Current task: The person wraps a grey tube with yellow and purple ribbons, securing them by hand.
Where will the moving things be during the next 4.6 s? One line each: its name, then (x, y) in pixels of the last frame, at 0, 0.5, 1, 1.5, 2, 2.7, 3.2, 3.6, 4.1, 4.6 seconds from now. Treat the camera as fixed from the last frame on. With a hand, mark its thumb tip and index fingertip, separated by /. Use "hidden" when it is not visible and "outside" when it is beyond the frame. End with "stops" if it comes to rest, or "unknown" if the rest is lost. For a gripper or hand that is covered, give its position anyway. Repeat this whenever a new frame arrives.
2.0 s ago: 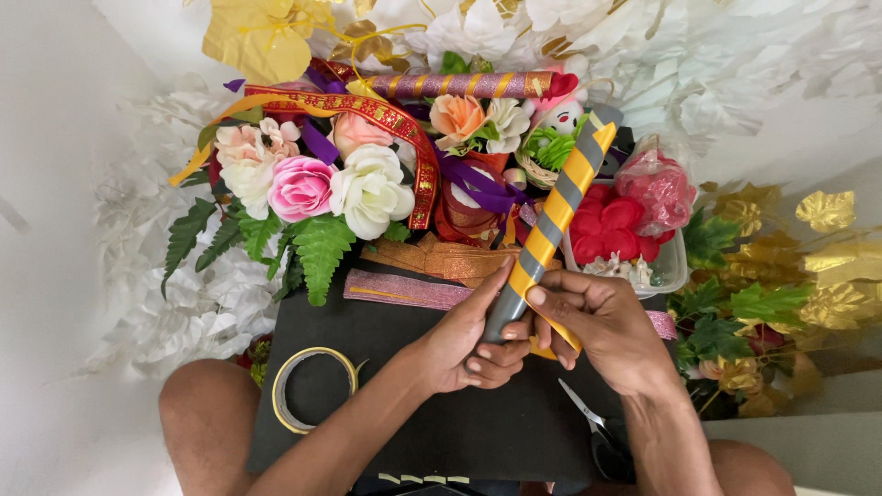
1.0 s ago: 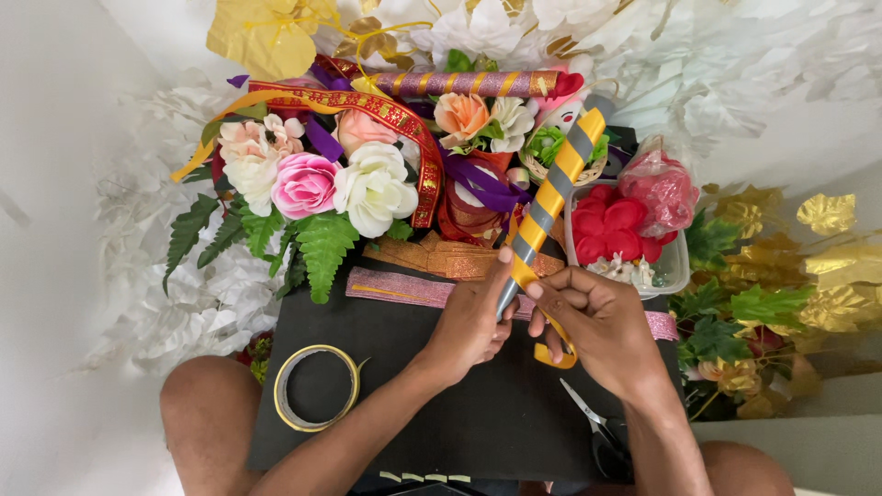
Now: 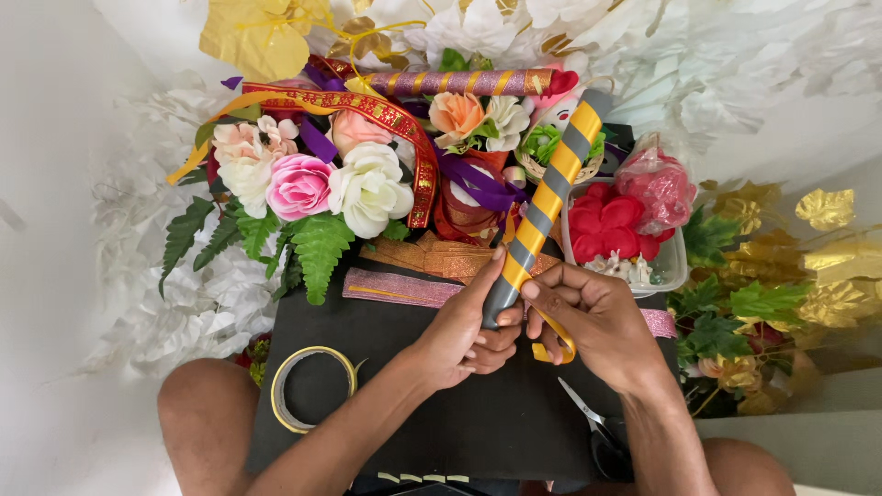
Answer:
grey tube wrapped with yellow ribbon: (547, 207) (554, 214) (556, 226) (560, 210) (551, 199) (546, 205) (553, 206) (559, 209) (557, 207) (546, 198)
left hand: (497, 243)/(502, 317) (499, 253)/(499, 327) (508, 249)/(528, 333) (514, 257)/(526, 325) (502, 254)/(512, 320) (496, 245)/(507, 317) (500, 247)/(506, 321) (502, 251)/(504, 329) (509, 251)/(535, 327) (498, 253)/(517, 320)
right hand: (526, 291)/(520, 300) (527, 301)/(513, 294) (532, 294)/(520, 293) (530, 288)/(517, 276) (528, 289)/(516, 281) (524, 290)/(518, 300) (522, 293)/(518, 295) (527, 301)/(510, 294) (532, 287)/(519, 280) (522, 288)/(512, 282)

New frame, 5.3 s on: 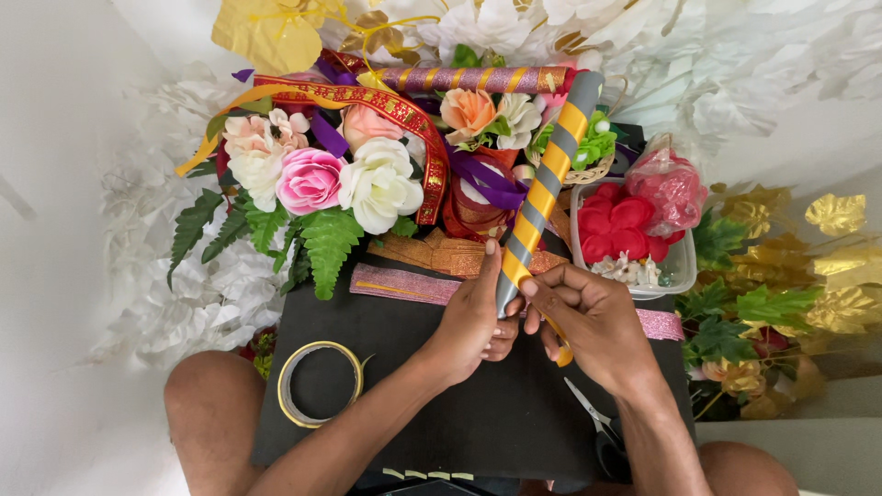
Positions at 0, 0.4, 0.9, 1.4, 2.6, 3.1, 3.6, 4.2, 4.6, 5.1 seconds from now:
grey tube wrapped with yellow ribbon: (544, 193) (550, 195) (549, 196) (559, 205) (546, 192) (548, 194) (563, 203) (561, 201) (560, 197) (545, 187)
left hand: (488, 239)/(513, 310) (492, 239)/(512, 311) (494, 239)/(511, 311) (504, 244)/(510, 322) (495, 241)/(510, 311) (487, 236)/(510, 311) (499, 242)/(512, 320) (511, 253)/(536, 323) (509, 250)/(522, 319) (486, 235)/(508, 305)
right hand: (526, 286)/(521, 298) (527, 287)/(522, 297) (527, 290)/(521, 293) (530, 302)/(515, 297) (536, 297)/(522, 296) (529, 293)/(522, 296) (529, 304)/(516, 292) (534, 289)/(522, 278) (529, 292)/(517, 283) (529, 293)/(523, 296)

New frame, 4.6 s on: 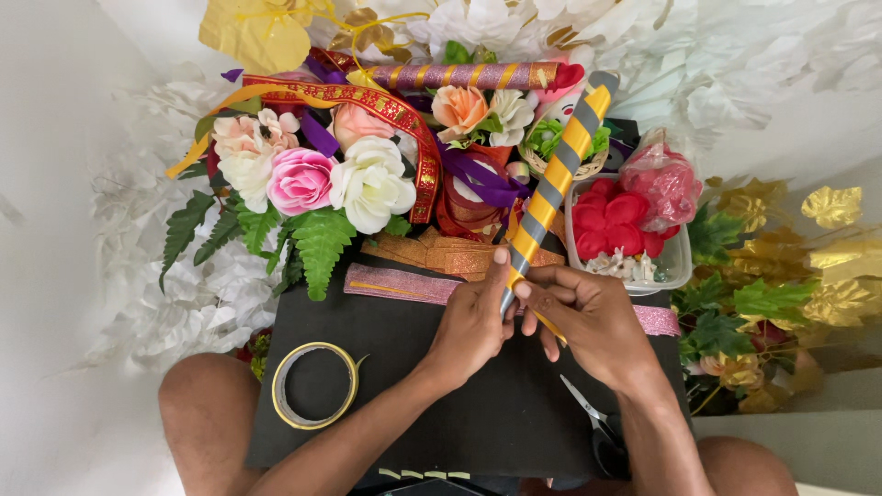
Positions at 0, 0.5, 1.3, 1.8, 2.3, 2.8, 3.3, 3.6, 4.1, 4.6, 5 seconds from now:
grey tube wrapped with yellow ribbon: (553, 193) (538, 183) (565, 200) (537, 211) (510, 225) (431, 178) (432, 197) (429, 211) (425, 242) (423, 246) (418, 249)
left hand: (502, 248)/(517, 316) (479, 232)/(502, 302) (497, 245)/(508, 331) (531, 284)/(525, 260) (523, 312)/(523, 280) (499, 254)/(491, 220) (518, 276)/(503, 239) (519, 269)/(513, 237) (503, 244)/(504, 254) (511, 243)/(510, 246) (511, 251)/(505, 244)
right hand: (523, 289)/(512, 280) (523, 290)/(517, 293) (526, 313)/(505, 289) (527, 319)/(507, 303) (527, 323)/(509, 314) (570, 271)/(510, 266) (533, 267)/(528, 252) (534, 266)/(537, 259) (531, 273)/(531, 257) (536, 265)/(535, 254) (541, 263)/(537, 254)

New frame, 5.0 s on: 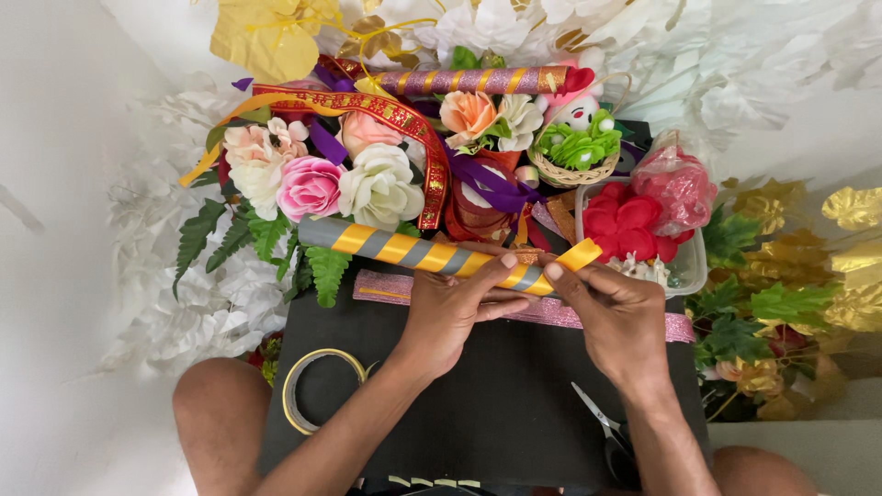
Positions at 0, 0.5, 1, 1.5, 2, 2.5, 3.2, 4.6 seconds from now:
left hand: (520, 259)/(515, 251) (527, 252)/(513, 258) (527, 265)/(518, 260) (534, 255)/(519, 265) (530, 270)/(518, 263) (537, 259)/(516, 262) (541, 264)/(533, 272) (537, 290)/(533, 277)

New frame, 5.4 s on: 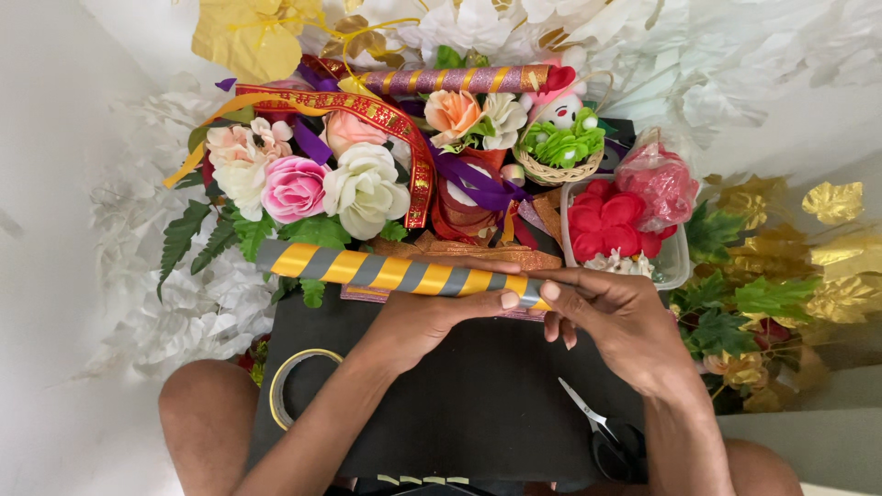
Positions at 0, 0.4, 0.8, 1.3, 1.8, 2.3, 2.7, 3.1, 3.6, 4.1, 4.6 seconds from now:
grey tube wrapped with yellow ribbon: (411, 276) (426, 245) (407, 283) (398, 303) (393, 322) (383, 326) (385, 314) (388, 324) (393, 328) (385, 330) (380, 329)
small pale strip of tape: (458, 481) (458, 481) (458, 481) (458, 481) (458, 481) (458, 481) (458, 481) (458, 481) (454, 484) (526, 430) (497, 325)
left hand: (513, 301)/(518, 268) (524, 313)/(527, 299) (521, 317)/(498, 260) (513, 325)/(487, 296) (505, 332)/(480, 323) (495, 335)/(479, 338) (494, 319)/(443, 332) (497, 335)/(458, 345) (502, 343)/(475, 339) (495, 347)/(462, 348) (488, 347)/(475, 328)
right hand: (552, 292)/(537, 272) (553, 279)/(549, 254) (522, 308)/(515, 274) (522, 311)/(512, 283) (513, 322)/(501, 296) (513, 323)/(498, 304) (538, 440)/(528, 448) (472, 494)/(472, 485) (473, 484)/(469, 489) (541, 435)/(552, 427) (512, 328)/(518, 328)

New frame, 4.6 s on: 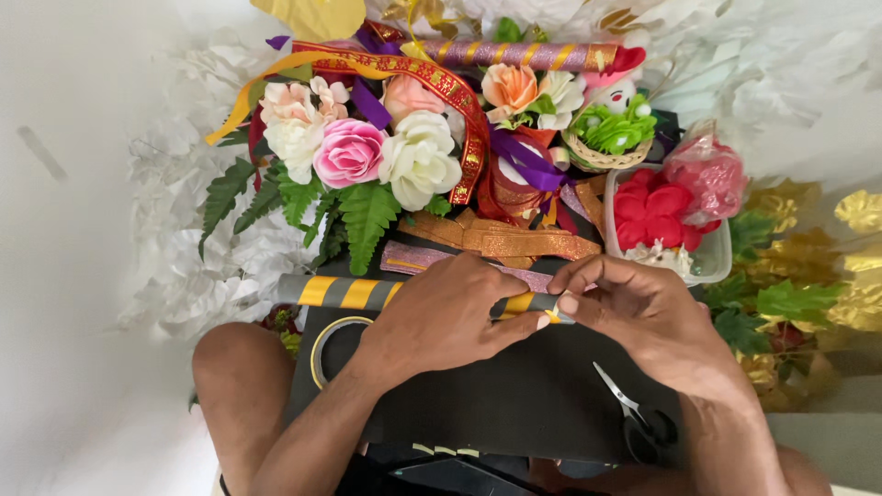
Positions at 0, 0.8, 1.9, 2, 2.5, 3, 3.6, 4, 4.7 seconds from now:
left hand: (539, 321)/(521, 304) (536, 315)/(515, 300) (540, 310)/(508, 304) (541, 311)/(509, 302) (552, 315)/(525, 289) (541, 310)/(515, 290) (546, 308)/(522, 284) (548, 309)/(529, 284) (531, 318)/(518, 300)
right hand: (565, 304)/(570, 305) (555, 301)/(563, 303) (556, 302)/(559, 294) (556, 302)/(560, 284) (562, 278)/(555, 297) (548, 301)/(535, 291) (559, 279)/(547, 287) (563, 282)/(547, 288) (552, 303)/(535, 299)

